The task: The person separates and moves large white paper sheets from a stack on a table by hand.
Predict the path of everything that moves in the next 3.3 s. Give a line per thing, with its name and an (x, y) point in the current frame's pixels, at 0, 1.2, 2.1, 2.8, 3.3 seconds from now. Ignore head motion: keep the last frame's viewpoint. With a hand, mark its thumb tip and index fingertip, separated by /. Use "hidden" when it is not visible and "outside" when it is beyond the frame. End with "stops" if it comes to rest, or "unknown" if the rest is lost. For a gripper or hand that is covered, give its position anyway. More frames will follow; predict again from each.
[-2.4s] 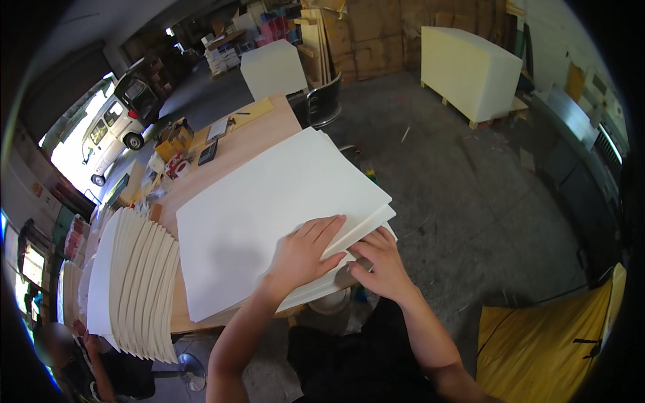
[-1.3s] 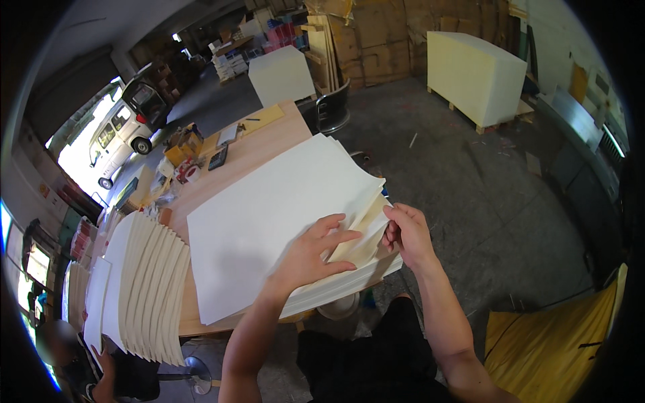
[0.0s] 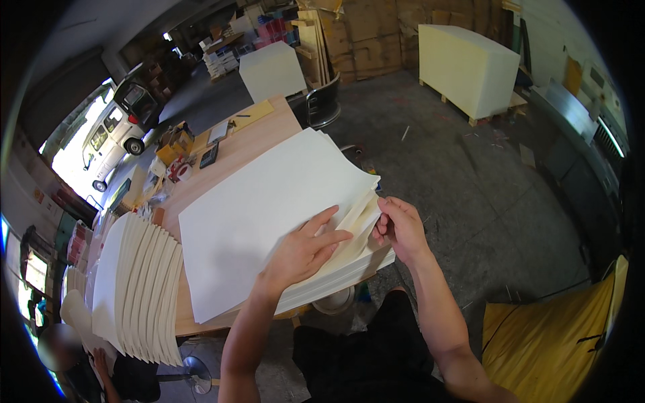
left hand: (340, 256)/(349, 232) (340, 261)/(349, 230) (338, 239)/(357, 217) (344, 262)/(351, 230) (335, 242)/(355, 229)
right hand: (382, 198)/(386, 219) (359, 263)/(360, 248) (375, 218)/(393, 227) (378, 201)/(387, 220) (372, 208)/(384, 227)

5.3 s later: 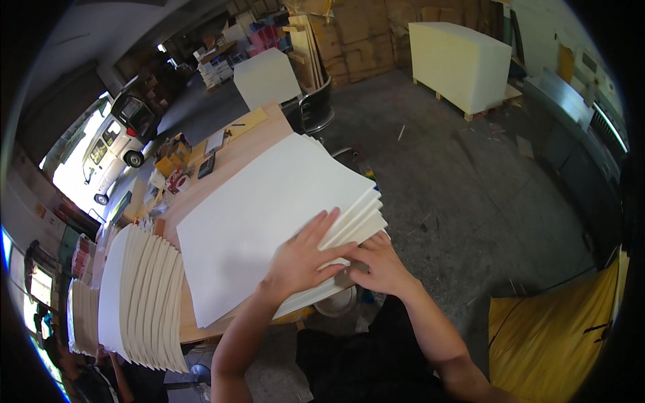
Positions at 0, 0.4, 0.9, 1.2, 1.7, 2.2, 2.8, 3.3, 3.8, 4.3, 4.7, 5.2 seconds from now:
left hand: (339, 263)/(351, 241) (340, 251)/(336, 220) (329, 237)/(336, 210) (334, 253)/(341, 227) (329, 254)/(343, 228) (339, 264)/(346, 230) (330, 248)/(344, 227) (337, 262)/(345, 230) (337, 261)/(344, 233) (339, 265)/(351, 235) (342, 253)/(340, 212) (332, 237)/(337, 204)
right hand: (353, 270)/(344, 251) (385, 239)/(388, 240) (366, 206)/(378, 224) (366, 202)/(374, 219) (370, 205)/(378, 225) (370, 203)/(375, 224) (370, 206)/(374, 226) (375, 206)/(378, 225) (374, 205)/(379, 222) (354, 267)/(348, 250) (361, 261)/(356, 246) (364, 214)/(378, 225)

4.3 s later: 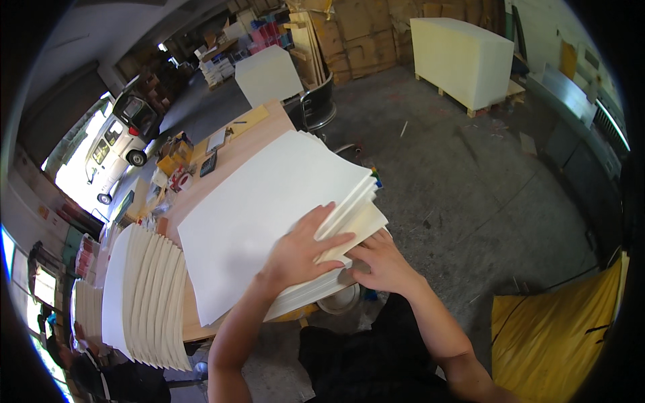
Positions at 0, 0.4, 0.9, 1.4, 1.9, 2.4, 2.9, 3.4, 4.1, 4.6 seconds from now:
fanned bundle of large white paper sheets: (268, 219) (261, 220) (256, 220) (263, 218) (265, 218) (264, 219) (265, 219) (266, 218) (270, 221) (251, 225)
left hand: (339, 264)/(351, 234) (343, 251)/(340, 210) (332, 236)/(336, 203) (340, 260)/(346, 229) (332, 246)/(347, 226) (339, 259)/(345, 232) (337, 255)/(344, 233) (331, 244)/(346, 231) (339, 259)/(349, 234) (298, 282)/(292, 247)
right hand: (354, 266)/(348, 249) (361, 259)/(357, 244) (365, 212)/(378, 223) (367, 203)/(377, 221) (366, 209)/(378, 228) (368, 203)/(377, 223) (368, 203)/(377, 221) (368, 206)/(377, 225) (348, 264)/(351, 250) (344, 280)/(341, 250)

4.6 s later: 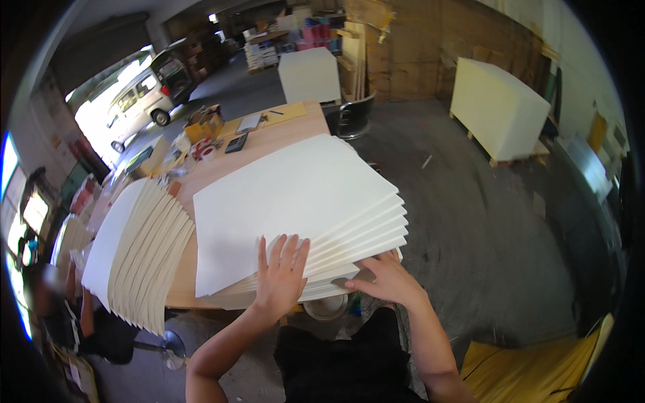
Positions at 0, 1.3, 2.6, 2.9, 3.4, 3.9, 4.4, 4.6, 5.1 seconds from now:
fanned bundle of large white paper sheets: (287, 210) (260, 216) (103, 223) (106, 243) (104, 250) (111, 225) stops
left hand: (304, 277)/(309, 242) (187, 255)/(201, 241) (85, 283)/(83, 272) (94, 284)/(96, 280) (91, 303)/(93, 297) (265, 257)/(265, 244) (331, 254)/(337, 252) (330, 253)/(336, 248) (338, 274)/(340, 247)
right hand: (349, 285)/(352, 256) (349, 238)/(343, 235) (144, 188)/(144, 185) (141, 202)/(143, 201) (180, 226)/(180, 225) (404, 246)/(402, 241) (390, 248)/(408, 259) (378, 227)/(390, 242) (384, 211)/(391, 234)

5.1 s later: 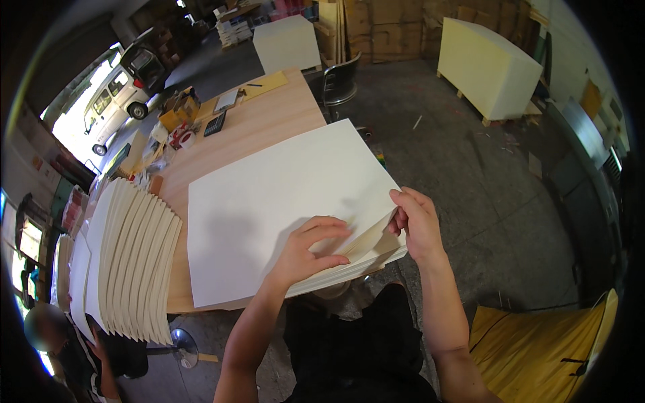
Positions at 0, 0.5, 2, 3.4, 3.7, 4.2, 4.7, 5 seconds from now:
left hand: (347, 263)/(347, 233) (345, 255)/(349, 231) (347, 259)/(348, 230) (355, 256)/(357, 229) (357, 262)/(358, 229) (349, 246)/(359, 230) (351, 244)/(357, 224) (354, 255)/(357, 231)
right hand: (395, 190)/(405, 215) (392, 191)/(399, 216) (405, 220)/(407, 230) (395, 198)/(401, 221) (398, 198)/(402, 222) (393, 198)/(398, 221) (390, 203)/(396, 223) (395, 199)/(398, 220)

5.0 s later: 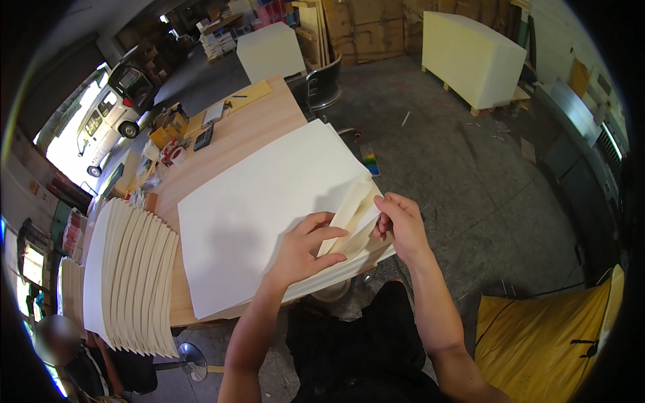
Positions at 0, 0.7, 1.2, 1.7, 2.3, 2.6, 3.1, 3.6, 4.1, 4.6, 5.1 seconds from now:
left hand: (342, 256)/(344, 232) (341, 256)/(341, 230) (346, 255)/(361, 227) (340, 241)/(341, 211) (347, 260)/(352, 229) (340, 253)/(350, 227) (346, 260)/(352, 229) (341, 256)/(353, 233) (342, 249)/(347, 222) (344, 257)/(354, 227) (351, 251)/(361, 217)
right hand: (378, 196)/(383, 217) (393, 211)/(400, 224) (358, 264)/(351, 243) (385, 217)/(402, 226) (382, 199)/(387, 220) (383, 202)/(387, 223) (381, 198)/(386, 219) (382, 198)/(387, 219) (381, 204)/(386, 225) (399, 216)/(404, 227) (366, 258)/(359, 240)

